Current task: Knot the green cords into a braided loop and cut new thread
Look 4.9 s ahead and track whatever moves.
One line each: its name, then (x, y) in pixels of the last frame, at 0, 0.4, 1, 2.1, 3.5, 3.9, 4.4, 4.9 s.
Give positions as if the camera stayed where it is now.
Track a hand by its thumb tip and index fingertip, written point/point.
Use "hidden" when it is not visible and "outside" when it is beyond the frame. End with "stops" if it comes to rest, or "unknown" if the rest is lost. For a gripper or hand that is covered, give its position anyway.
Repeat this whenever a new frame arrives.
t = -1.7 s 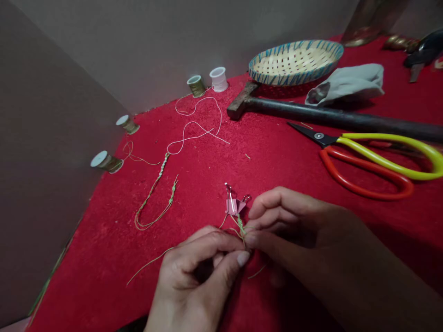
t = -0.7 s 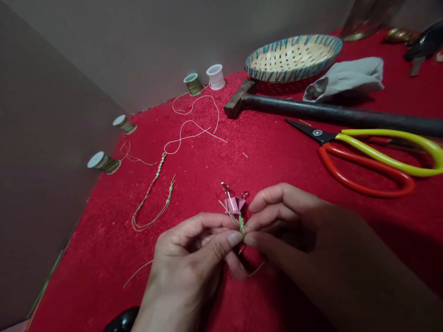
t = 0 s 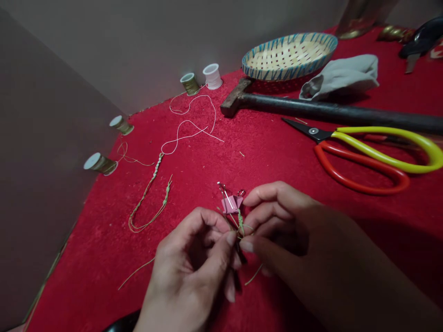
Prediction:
left hand: (242, 216)/(232, 220) (235, 228)/(231, 237) (245, 228)/(244, 228) (236, 225)/(235, 238) (236, 230)/(244, 225) (235, 231)/(261, 233) (234, 224)/(235, 248) (238, 231)/(252, 233)
right hand: (251, 234)/(241, 217) (248, 232)/(236, 215) (249, 228)/(243, 230) (249, 224)/(240, 226) (248, 234)/(243, 233) (248, 231)/(245, 219) (249, 227)/(251, 233) (249, 219)/(252, 223)

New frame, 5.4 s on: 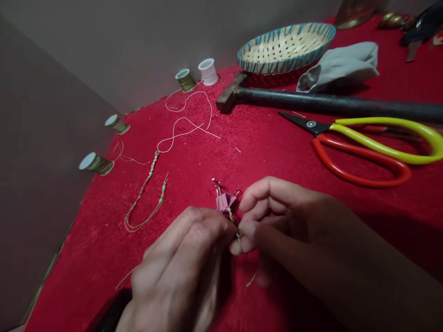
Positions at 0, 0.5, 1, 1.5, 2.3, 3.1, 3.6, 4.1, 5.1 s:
left hand: (218, 245)/(239, 230) (232, 234)/(232, 237) (228, 230)/(227, 237) (231, 239)/(226, 237) (233, 230)/(230, 242) (238, 229)/(236, 240) (243, 228)/(233, 240) (243, 229)/(238, 238) (233, 224)/(239, 238)
right hand: (243, 222)/(249, 227) (244, 231)/(242, 231) (251, 227)/(238, 228) (249, 226)/(240, 229) (247, 232)/(240, 232) (249, 232)/(236, 219) (238, 229)/(229, 217) (255, 233)/(254, 255) (253, 234)/(248, 254)

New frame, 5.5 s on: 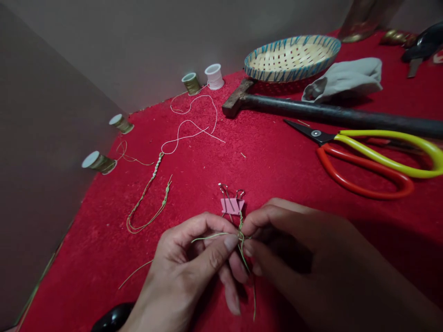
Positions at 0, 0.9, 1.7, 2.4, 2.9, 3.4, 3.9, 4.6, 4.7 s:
left hand: (240, 235)/(244, 250) (241, 238)/(246, 249) (252, 235)/(243, 259) (246, 236)/(248, 261) (238, 230)/(248, 259) (237, 231)/(248, 257) (235, 230)/(240, 259) (246, 236)/(241, 254) (246, 236)/(241, 255)
right hand: (255, 242)/(248, 261) (262, 236)/(254, 254) (266, 251)/(252, 273) unknown

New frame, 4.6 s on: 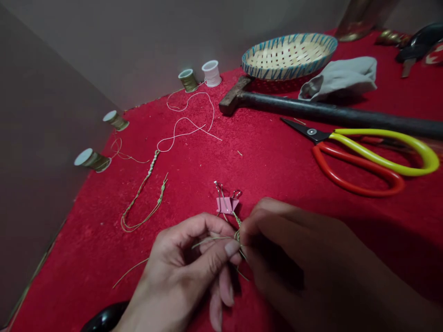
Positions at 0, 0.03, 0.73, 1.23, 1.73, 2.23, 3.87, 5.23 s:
green braided cords: (238, 235) (238, 235) (237, 235) (240, 235) (235, 235) (235, 237) (233, 245) (232, 245)
left hand: (240, 234)/(236, 252) (240, 234)/(235, 253) (238, 236)/(236, 237) (240, 236)/(237, 240) (232, 231)/(231, 243) (229, 230)/(223, 247) (233, 245)/(226, 267) (232, 242)/(222, 268)
right hand: (258, 239)/(257, 266) (256, 238)/(256, 265) (259, 245)/(249, 263) (267, 242)/(254, 270) (274, 245)/(254, 269) (261, 240)/(247, 262) (260, 251)/(259, 276) (255, 235)/(240, 252)

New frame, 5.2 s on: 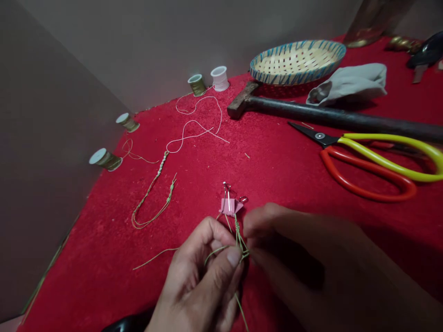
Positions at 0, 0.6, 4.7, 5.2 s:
right hand: (264, 235)/(249, 250) (260, 249)/(262, 270) (257, 245)/(245, 260) (257, 251)/(248, 270)

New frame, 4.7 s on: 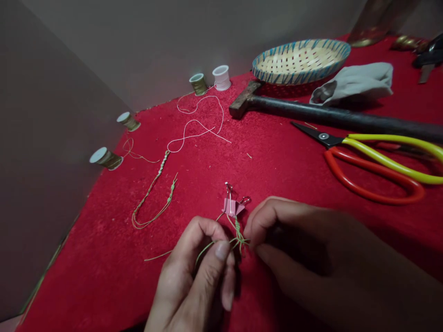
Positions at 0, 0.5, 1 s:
right hand: (260, 248)/(248, 263) (260, 253)/(250, 273) (250, 242)/(249, 262)

